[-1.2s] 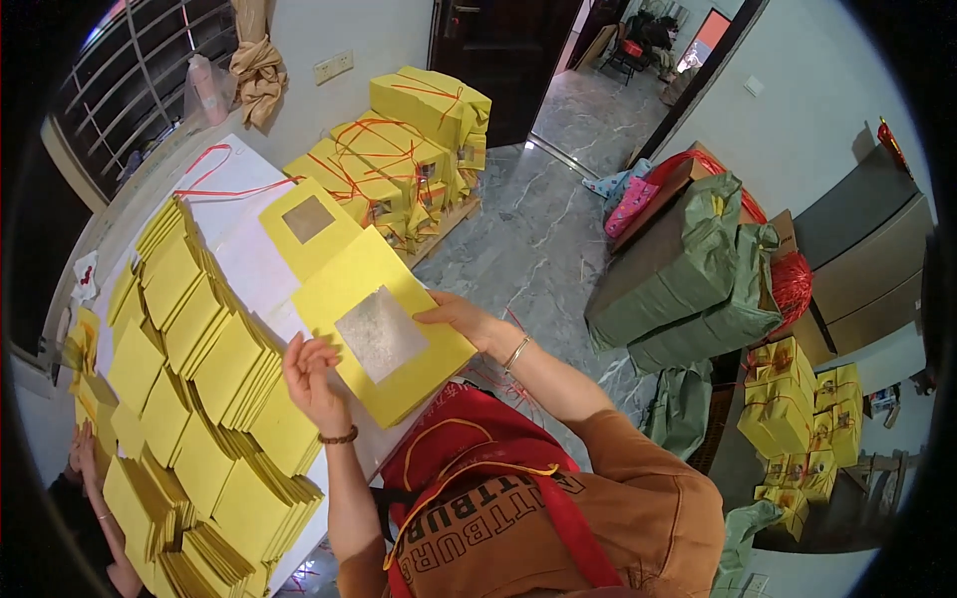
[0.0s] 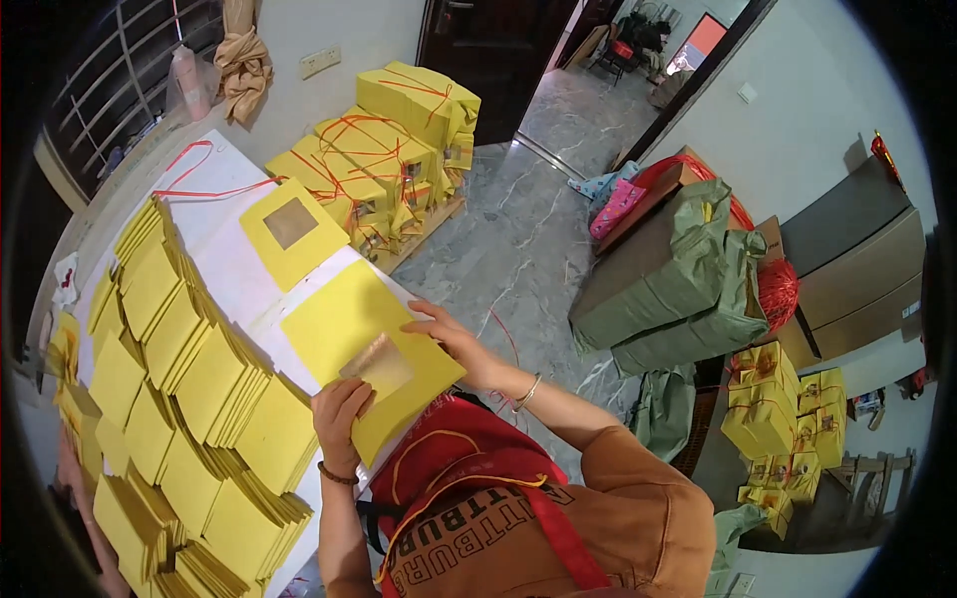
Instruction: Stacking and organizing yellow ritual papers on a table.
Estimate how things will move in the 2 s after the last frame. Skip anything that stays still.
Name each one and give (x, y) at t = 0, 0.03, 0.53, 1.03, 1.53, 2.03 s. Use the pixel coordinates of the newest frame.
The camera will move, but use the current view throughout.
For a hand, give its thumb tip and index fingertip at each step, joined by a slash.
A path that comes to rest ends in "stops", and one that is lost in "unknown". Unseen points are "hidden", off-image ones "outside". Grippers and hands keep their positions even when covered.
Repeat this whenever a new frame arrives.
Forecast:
yellow paper stack with large silver foil patch: (372, 359) (372, 359) (379, 361) (383, 381) (388, 380) (375, 372)
left hand: (370, 405)/(365, 391) (370, 406)/(365, 392) (380, 410)/(372, 392) (388, 427)/(383, 409) (408, 439)/(399, 415) (390, 434)/(382, 417)
right hand: (421, 365)/(404, 320) (421, 368)/(403, 325) (435, 382)/(424, 367) (441, 390)/(437, 375) (453, 392)/(446, 380) (451, 384)/(437, 372)

